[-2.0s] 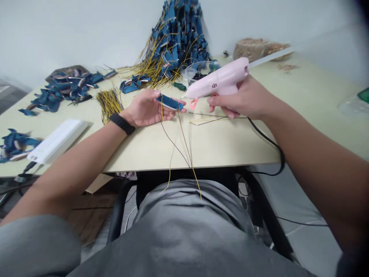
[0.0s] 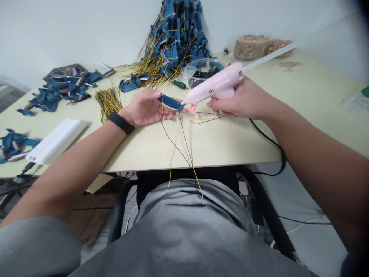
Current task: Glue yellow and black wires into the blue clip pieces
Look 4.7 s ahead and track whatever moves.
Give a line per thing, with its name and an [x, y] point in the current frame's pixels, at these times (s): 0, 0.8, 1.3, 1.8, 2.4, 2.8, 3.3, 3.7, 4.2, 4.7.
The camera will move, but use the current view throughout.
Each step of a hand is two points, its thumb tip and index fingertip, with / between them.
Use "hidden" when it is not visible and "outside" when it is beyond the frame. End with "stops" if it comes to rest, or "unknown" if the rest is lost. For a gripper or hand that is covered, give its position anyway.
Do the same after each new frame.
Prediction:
blue clip piece with wires: [171, 102] [171, 103] [172, 104] [171, 103] [171, 104] [172, 104] [172, 104] [174, 107] stops
left hand: [164, 89]/[176, 103] [164, 90]/[176, 103] [164, 90]/[176, 104] [160, 88]/[179, 105] [159, 89]/[177, 104] [161, 90]/[176, 104] [161, 93]/[182, 105] [166, 100]/[179, 104] [175, 108]/[184, 109] [176, 106]/[185, 108]
right hand: [206, 111]/[214, 107] [207, 111]/[216, 107] [203, 112]/[217, 106] [211, 111]/[219, 107] [211, 109]/[219, 107] [206, 112]/[216, 105] [203, 107]/[209, 101] [196, 112]/[210, 105] [198, 116]/[205, 107] [201, 116]/[211, 113]

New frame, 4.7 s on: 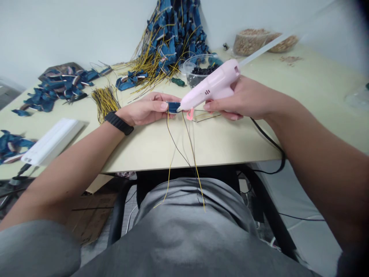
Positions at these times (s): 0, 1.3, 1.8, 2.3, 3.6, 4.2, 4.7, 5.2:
pink hot glue gun: [217, 85] [327, 49] [309, 74] stops
blue clip piece with wires: [174, 108] [175, 108] [176, 108] [176, 110] [142, 44] [177, 87] [176, 98] [182, 113]
left hand: [174, 104]/[183, 106] [172, 113]/[186, 105] [171, 115]/[185, 104] [170, 116]/[184, 105] [77, 11]/[128, 34] [181, 94]/[173, 78] [186, 111]/[175, 93] [190, 126]/[181, 108]
right hand: [200, 114]/[210, 110] [295, 70]/[294, 68] [280, 80]/[287, 96] [304, 90]/[344, 100] [164, 42]/[150, 41] [183, 92]/[183, 88] [177, 105]/[178, 99] [186, 94]/[190, 99]

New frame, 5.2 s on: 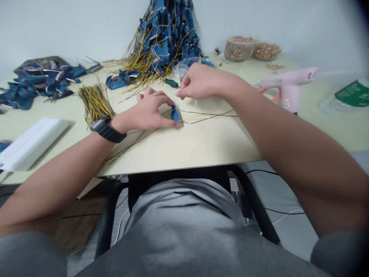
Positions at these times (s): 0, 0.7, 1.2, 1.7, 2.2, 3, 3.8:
left hand: [183, 127]/[174, 109] [177, 132]/[179, 114] [178, 131]/[179, 113] [178, 131]/[180, 113] [178, 132]/[181, 114] [178, 132]/[181, 114] [178, 134]/[179, 110]
right hand: [179, 96]/[183, 101] [182, 114]/[182, 110] [185, 112]/[187, 108] [181, 114]/[184, 111] stops

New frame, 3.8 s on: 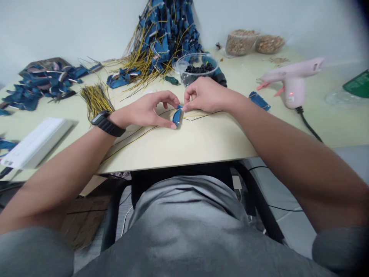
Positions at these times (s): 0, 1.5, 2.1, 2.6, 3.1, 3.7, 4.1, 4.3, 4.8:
left hand: [179, 131]/[179, 107] [179, 129]/[176, 114] [178, 130]/[177, 114] [179, 129]/[176, 113] [180, 131]/[180, 109] [181, 130]/[178, 112] unknown

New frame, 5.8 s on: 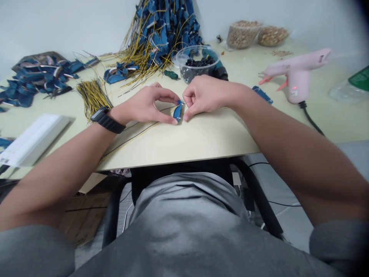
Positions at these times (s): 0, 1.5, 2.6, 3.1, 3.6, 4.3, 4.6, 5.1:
blue clip piece with wires: [178, 112] [177, 111] [151, 71] [167, 95] [180, 106] [222, 105] [251, 100] [254, 97]
blue clip piece with wires: [262, 95] [260, 97] [121, 20] outside hidden hidden hidden hidden
left hand: [179, 126]/[180, 107] [177, 126]/[179, 105] [155, 92]/[157, 52] [170, 114]/[174, 85] [185, 119]/[183, 98] [228, 118]/[219, 100] [254, 113]/[244, 96] [261, 109]/[246, 98]
right hand: [183, 123]/[192, 110] [264, 93]/[276, 96] [137, 22]/[136, 28] outside outside outside outside outside

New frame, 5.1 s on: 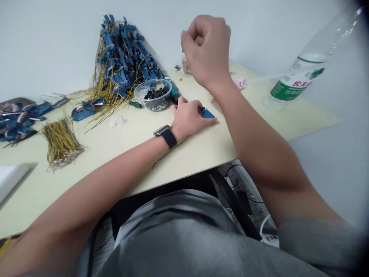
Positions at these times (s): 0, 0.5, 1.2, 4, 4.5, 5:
left hand: [216, 123]/[202, 116] [219, 123]/[205, 109] [95, 97]/[90, 108] unknown
right hand: [189, 36]/[192, 46] [189, 38]/[193, 49] [144, 98]/[150, 95] [150, 125]/[149, 123] [151, 126]/[149, 123] [140, 125]/[131, 115]

